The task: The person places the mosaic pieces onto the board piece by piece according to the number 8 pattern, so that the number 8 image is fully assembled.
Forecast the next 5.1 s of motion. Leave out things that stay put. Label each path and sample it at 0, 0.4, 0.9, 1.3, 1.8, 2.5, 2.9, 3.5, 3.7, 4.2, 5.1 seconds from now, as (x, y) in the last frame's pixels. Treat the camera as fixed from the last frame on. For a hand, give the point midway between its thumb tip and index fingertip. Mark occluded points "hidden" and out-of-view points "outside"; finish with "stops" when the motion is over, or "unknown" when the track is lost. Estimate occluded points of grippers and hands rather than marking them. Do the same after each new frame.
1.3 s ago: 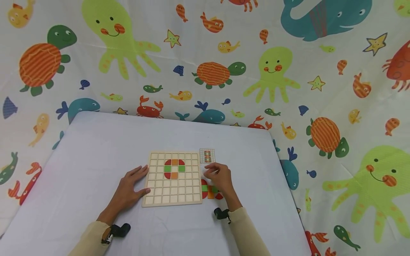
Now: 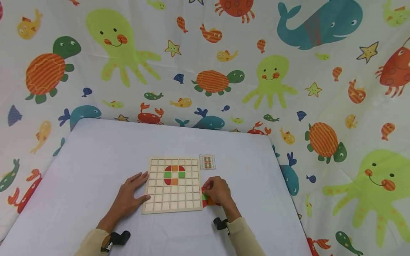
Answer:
red quarter-circle tile: (205, 188) (204, 184) (191, 182) (183, 182) stops
red quarter-circle tile: (223, 188) (223, 188) (223, 188) (223, 188) (223, 188) (223, 188) (223, 188) (223, 188) (223, 188) (221, 187) (211, 184)
right hand: (200, 191) (200, 185) (188, 182) (181, 180) (180, 180) (181, 179) (196, 177) (211, 183) (218, 185) (215, 186) (209, 183)

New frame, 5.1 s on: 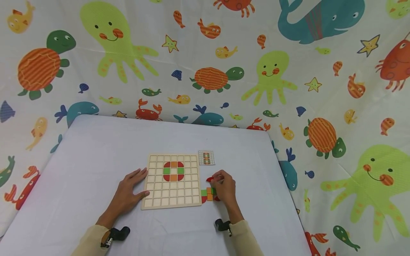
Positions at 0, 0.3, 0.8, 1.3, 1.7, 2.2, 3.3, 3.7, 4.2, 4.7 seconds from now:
red quarter-circle tile: (209, 180) (197, 179) (179, 182) (167, 185) stops
orange square tile: (209, 191) (209, 191) (209, 191) (209, 191) (209, 191) (209, 191) (210, 190) (211, 192) (208, 188) (192, 187)
right hand: (208, 179) (196, 179) (177, 181) (165, 183) (164, 185) (172, 181) (205, 189) (207, 192) (206, 188) (190, 187)

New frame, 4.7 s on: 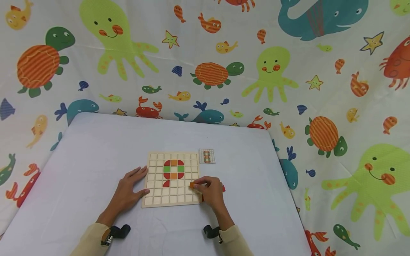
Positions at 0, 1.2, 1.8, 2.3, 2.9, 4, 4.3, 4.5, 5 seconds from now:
orange square tile: (192, 185) (173, 183) stops
red quarter-circle tile: (224, 188) (224, 188) (224, 188) (224, 188) (224, 188) (221, 188) (215, 184) (209, 183) (190, 180)
right hand: (190, 185) (170, 182) (179, 178) (201, 175) (217, 181) (220, 188) (214, 183) (208, 182) (189, 182)

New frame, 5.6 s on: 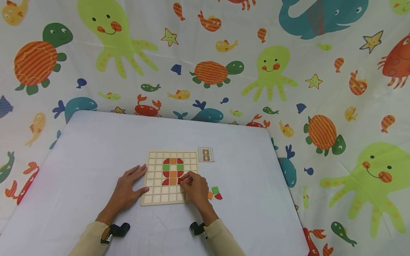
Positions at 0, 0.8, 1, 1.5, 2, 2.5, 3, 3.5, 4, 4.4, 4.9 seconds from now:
green square tile: (215, 190) (215, 190) (215, 190) (215, 190) (215, 190) (215, 190) (211, 185) (196, 183) (180, 184) (169, 187) (165, 189)
right hand: (178, 181) (180, 180) (187, 178) (212, 180) (213, 188) (213, 190) (209, 185) (194, 183) (177, 183) (166, 186) (163, 188)

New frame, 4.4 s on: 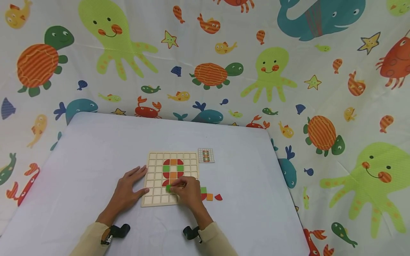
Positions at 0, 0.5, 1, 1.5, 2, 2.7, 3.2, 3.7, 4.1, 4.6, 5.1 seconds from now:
green square tile: (204, 190) (204, 190) (204, 190) (204, 190) (204, 190) (204, 190) (204, 190) (204, 189) (201, 186) (186, 190) (181, 189)
right hand: (166, 187) (163, 189) (162, 189) (165, 188) (186, 183) (202, 189) (201, 192) (202, 190) (200, 186) (184, 190) (180, 189)

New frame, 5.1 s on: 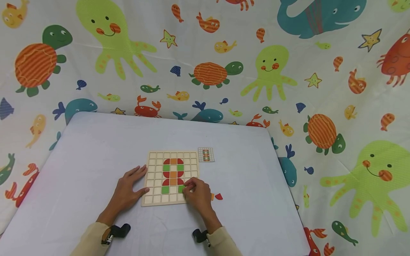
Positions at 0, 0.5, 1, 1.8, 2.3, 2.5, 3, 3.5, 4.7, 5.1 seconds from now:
red quarter-circle tile: (204, 196) (204, 196) (204, 196) (204, 196) (207, 196) (208, 197) (206, 199) (196, 193) (165, 198) (165, 198)
right hand: (180, 188) (179, 188) (194, 182) (200, 194) (200, 198) (201, 199) (204, 199) (193, 193) (163, 197) (163, 197)

